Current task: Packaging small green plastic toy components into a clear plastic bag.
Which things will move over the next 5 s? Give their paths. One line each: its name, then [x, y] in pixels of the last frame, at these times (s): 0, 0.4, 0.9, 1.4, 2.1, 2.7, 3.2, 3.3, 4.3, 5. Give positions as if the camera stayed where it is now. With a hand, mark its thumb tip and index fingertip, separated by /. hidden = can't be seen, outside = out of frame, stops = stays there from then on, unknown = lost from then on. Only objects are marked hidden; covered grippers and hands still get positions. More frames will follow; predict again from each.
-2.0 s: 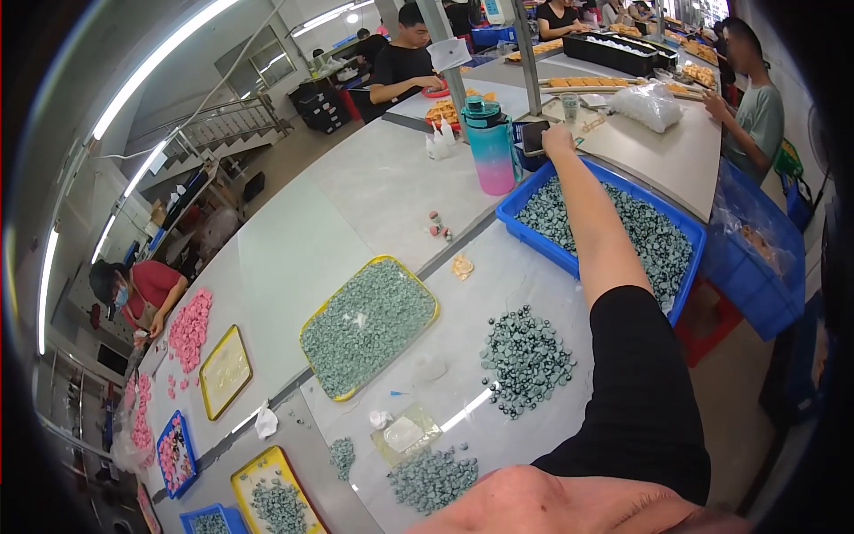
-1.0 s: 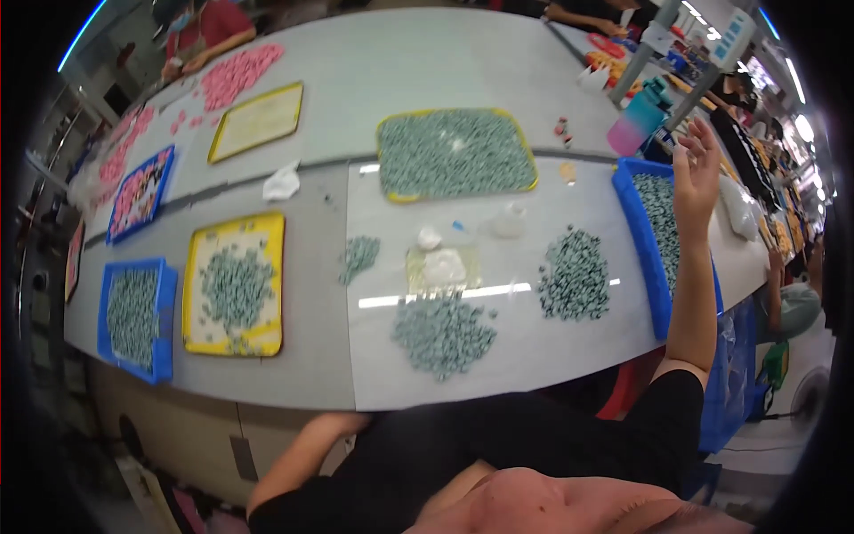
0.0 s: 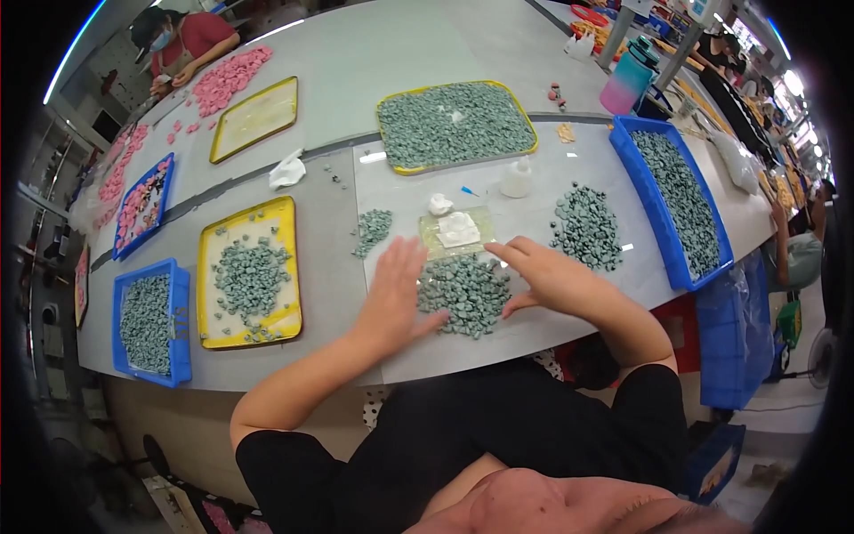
handful of small green plastic parts: [376, 224] hidden hidden hidden hidden [377, 242] [373, 260] [366, 261] hidden hidden
left hand: [443, 311]/[428, 248] [378, 227]/[367, 206] [343, 238]/[341, 230] [353, 244]/[351, 238] [303, 192]/[312, 204] [364, 220]/[369, 228] [371, 231]/[378, 236] [366, 225]/[366, 237] [458, 261]/[470, 270] [460, 264]/[461, 268]
right hand: [507, 310]/[491, 249] [462, 248]/[459, 218] [438, 259]/[432, 240] [450, 266]/[447, 257] [494, 217]/[493, 213] [426, 268]/[411, 253] [428, 231]/[410, 220] [482, 190]/[473, 180] [481, 277]/[474, 254] [481, 278]/[478, 270]

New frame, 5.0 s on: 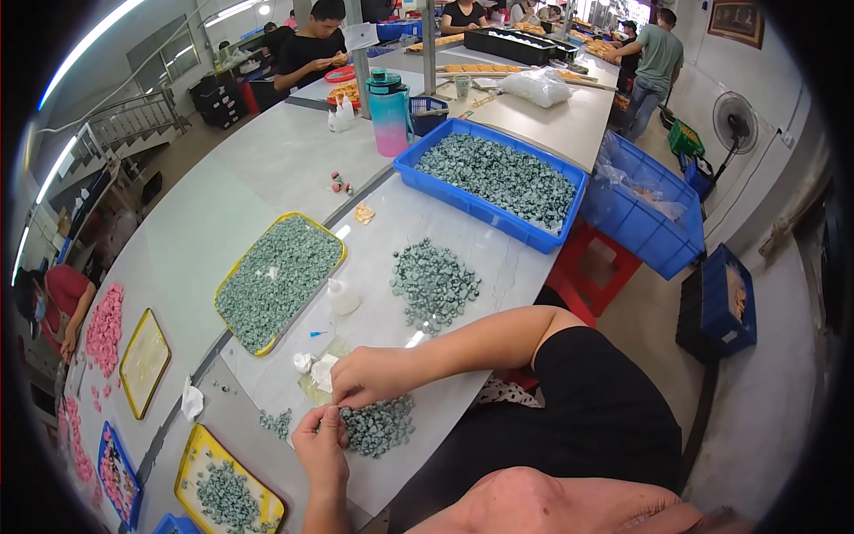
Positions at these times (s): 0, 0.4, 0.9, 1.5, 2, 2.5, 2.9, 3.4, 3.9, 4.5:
left hand: [331, 407]/[337, 407] [326, 401]/[340, 407] [333, 410]/[343, 400] [295, 406]/[307, 399] [283, 407]/[294, 399] [285, 408]/[294, 401] [288, 405]/[295, 399] [281, 406]/[291, 399] [283, 405]/[293, 410] [279, 405]/[289, 410]
right hand: [349, 408]/[343, 404] [356, 403]/[355, 393] [355, 401]/[355, 392] [348, 385]/[337, 376] [346, 380]/[342, 374] [347, 380]/[343, 372] [348, 377]/[337, 368] [348, 378]/[342, 370] [345, 372]/[337, 364] [342, 368]/[337, 360]

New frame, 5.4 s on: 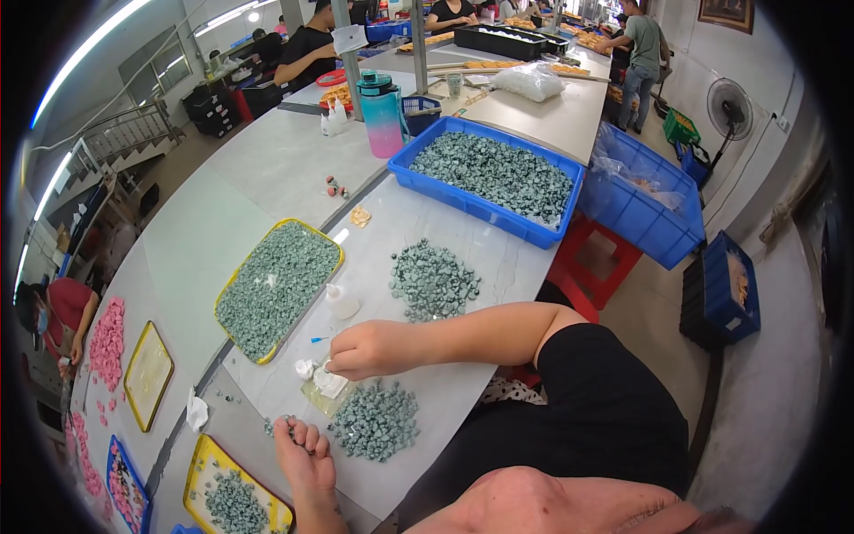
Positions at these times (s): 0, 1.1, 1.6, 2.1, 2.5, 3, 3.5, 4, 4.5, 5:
small green plastic toy part: hidden hidden hidden hidden hidden [309, 373] [308, 377] [310, 397] [312, 411] [314, 417]
left hand: [280, 418]/[289, 425] [283, 417]/[290, 421] [285, 417]/[290, 423] [289, 408]/[297, 416] [300, 408]/[309, 414] [302, 409]/[310, 412] [300, 411]/[310, 417] [304, 410]/[312, 431] [308, 411]/[313, 435] [306, 412]/[318, 434]
right hand: [343, 375]/[342, 367] [342, 377]/[339, 368] [341, 375]/[338, 368] [338, 361]/[329, 355] [332, 363]/[316, 362] [333, 372]/[312, 372] [318, 378]/[311, 372] [318, 396]/[314, 391] [327, 411]/[311, 411] [328, 418]/[313, 416]

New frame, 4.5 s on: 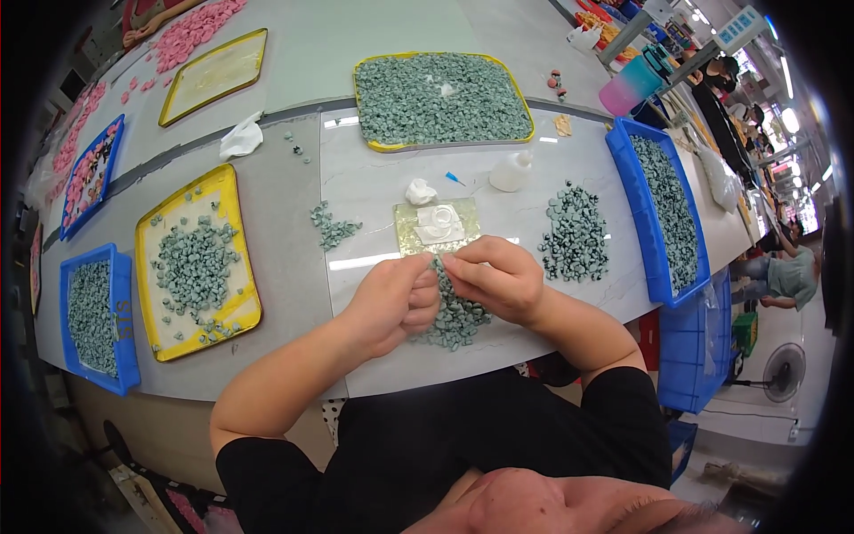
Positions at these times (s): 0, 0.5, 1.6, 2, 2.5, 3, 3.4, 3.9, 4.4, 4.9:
small green plastic toy part: hidden hidden hidden hidden hidden [437, 271] [436, 261] [451, 220] [442, 217] [442, 228]
left hand: [428, 254]/[411, 284] [427, 254]/[418, 288] [431, 264]/[432, 290] [443, 283]/[441, 301] [429, 260]/[440, 264] [426, 258]/[441, 275] [432, 264]/[441, 285] [421, 255]/[439, 256] [413, 251]/[418, 243] [415, 248]/[420, 240]
right hand: [453, 274]/[449, 262] [447, 281]/[445, 268] [450, 271]/[450, 261] [538, 221]/[533, 212] [506, 243]/[501, 237] [448, 272]/[444, 260] [452, 266]/[444, 247] [472, 245]/[456, 224] [465, 242]/[447, 216] [453, 233]/[446, 233]

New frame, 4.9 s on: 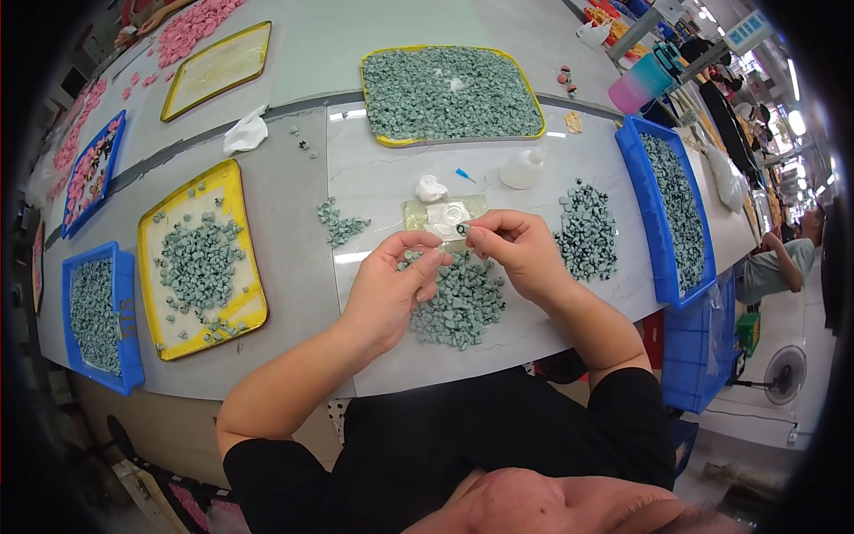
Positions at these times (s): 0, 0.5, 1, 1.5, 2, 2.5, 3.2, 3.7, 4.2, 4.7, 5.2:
small green plastic toy part: [462, 228] [451, 250] [447, 262] [451, 262] [569, 195] hidden hidden hidden hidden hidden hidden
small green plastic toy part: hidden hidden hidden hidden hidden [486, 238] [453, 255] [464, 225] [455, 216] [467, 217] [449, 248]
left hand: [435, 249]/[439, 240] [432, 244]/[433, 266] [436, 251]/[440, 272] [438, 256]/[439, 271] [437, 257]/[449, 280] [434, 248]/[447, 258] [442, 262]/[454, 272] [443, 262]/[456, 264] [424, 246]/[434, 242] [425, 243]/[433, 250] [432, 247]/[431, 274]
right hand: [474, 233]/[466, 233] [467, 264]/[459, 247] [462, 278]/[458, 263] [458, 274]/[454, 258] [572, 200]/[569, 190] [496, 245]/[494, 230] [468, 266]/[455, 247] [480, 251]/[470, 228] [481, 238]/[461, 217] [477, 222]/[475, 224] [465, 264]/[459, 251]

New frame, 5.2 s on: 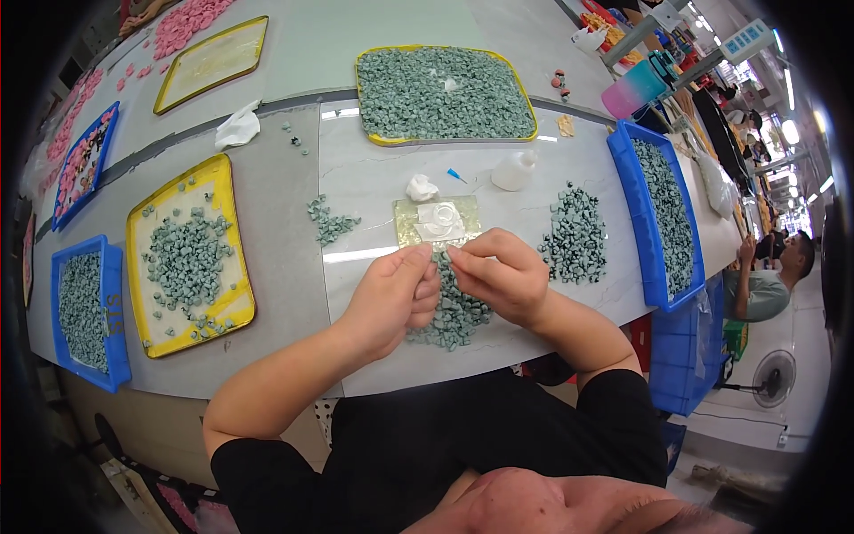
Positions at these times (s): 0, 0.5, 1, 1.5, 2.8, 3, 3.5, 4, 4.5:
small green plastic toy part: [444, 250] [440, 262] [433, 263] hidden hidden hidden hidden hidden hidden
small green plastic toy part: hidden hidden hidden hidden [482, 229] [462, 240] [470, 227] [442, 256] [409, 257]
left hand: [426, 248]/[426, 275] [427, 253]/[428, 283] [421, 259]/[418, 280] [379, 336]/[367, 330] [403, 240]/[391, 251] [420, 248]/[409, 255] [449, 288]/[454, 300] [423, 266]/[429, 275] [386, 247]/[394, 247]
right hand: [459, 266]/[454, 252] [452, 281]/[450, 268] [441, 275]/[441, 264] [469, 277]/[449, 265] [493, 233]/[489, 223] [475, 241]/[467, 229] [479, 231]/[465, 220] [450, 259]/[437, 248] [423, 261]/[413, 245]

